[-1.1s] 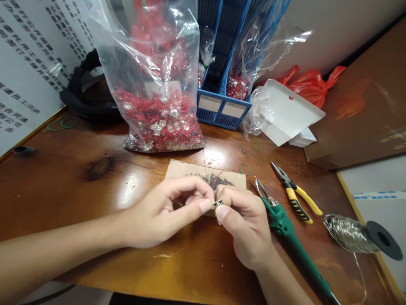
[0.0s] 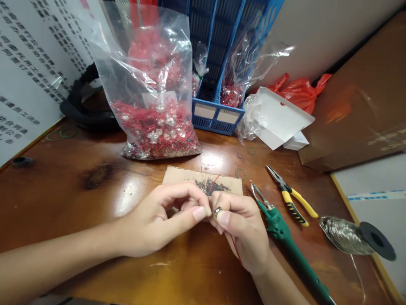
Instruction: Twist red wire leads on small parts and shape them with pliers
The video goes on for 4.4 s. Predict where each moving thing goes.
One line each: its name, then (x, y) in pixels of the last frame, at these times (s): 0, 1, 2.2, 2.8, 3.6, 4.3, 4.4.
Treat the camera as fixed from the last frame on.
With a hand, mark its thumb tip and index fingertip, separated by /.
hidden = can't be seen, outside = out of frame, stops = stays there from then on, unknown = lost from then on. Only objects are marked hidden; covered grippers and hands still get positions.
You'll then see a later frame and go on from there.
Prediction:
right hand: (213, 214)/(227, 235) (209, 216)/(227, 236) (208, 222)/(225, 235) (215, 214)/(226, 234) (217, 216)/(227, 236) (216, 220)/(227, 239) (216, 220)/(227, 238)

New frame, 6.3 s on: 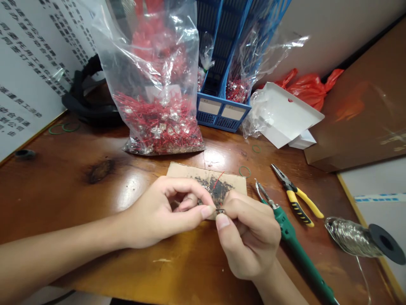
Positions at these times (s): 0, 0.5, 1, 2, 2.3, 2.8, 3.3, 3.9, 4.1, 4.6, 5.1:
right hand: (218, 219)/(231, 237) (219, 217)/(231, 236) (221, 213)/(231, 235) (220, 216)/(233, 237) (217, 209)/(228, 232) (221, 209)/(232, 233) (219, 211)/(229, 234) (219, 210)/(225, 234) (220, 211)/(230, 234) (219, 211)/(229, 233) (222, 208)/(231, 232)

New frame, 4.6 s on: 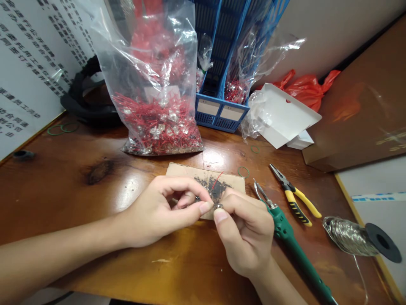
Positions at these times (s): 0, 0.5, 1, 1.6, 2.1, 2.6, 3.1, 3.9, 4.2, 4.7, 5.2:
small metal part with red wire lead: (218, 206) (223, 205) (215, 213) (214, 215) (213, 215) (214, 216) (213, 215) (215, 215) (215, 214) (214, 212) (214, 210)
left hand: (206, 206)/(207, 209) (204, 210)/(206, 213) (201, 214)/(203, 220) (201, 217)/(201, 222) (201, 217)/(201, 222) (202, 217)/(200, 223) (203, 218)/(201, 222) (202, 218)/(204, 224) (204, 217)/(204, 223) (205, 214)/(204, 220) (205, 213)/(204, 219)
right hand: (218, 211)/(227, 233) (220, 208)/(230, 232) (212, 217)/(228, 241) (210, 217)/(226, 241) (209, 218)/(227, 242) (210, 219)/(225, 243) (209, 217)/(229, 239) (212, 219)/(233, 239) (211, 217)/(231, 236) (209, 213)/(229, 233) (209, 212)/(229, 231)

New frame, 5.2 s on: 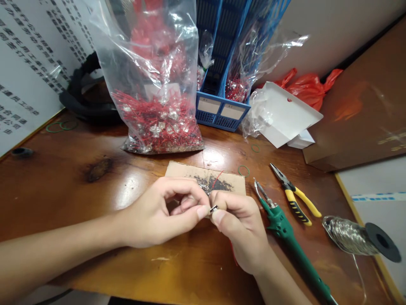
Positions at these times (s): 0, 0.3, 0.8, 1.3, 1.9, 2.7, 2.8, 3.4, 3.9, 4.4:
right hand: (209, 211)/(229, 230) (210, 211)/(227, 230) (211, 211)/(225, 229) (211, 211)/(225, 229) (212, 210)/(221, 228) stops

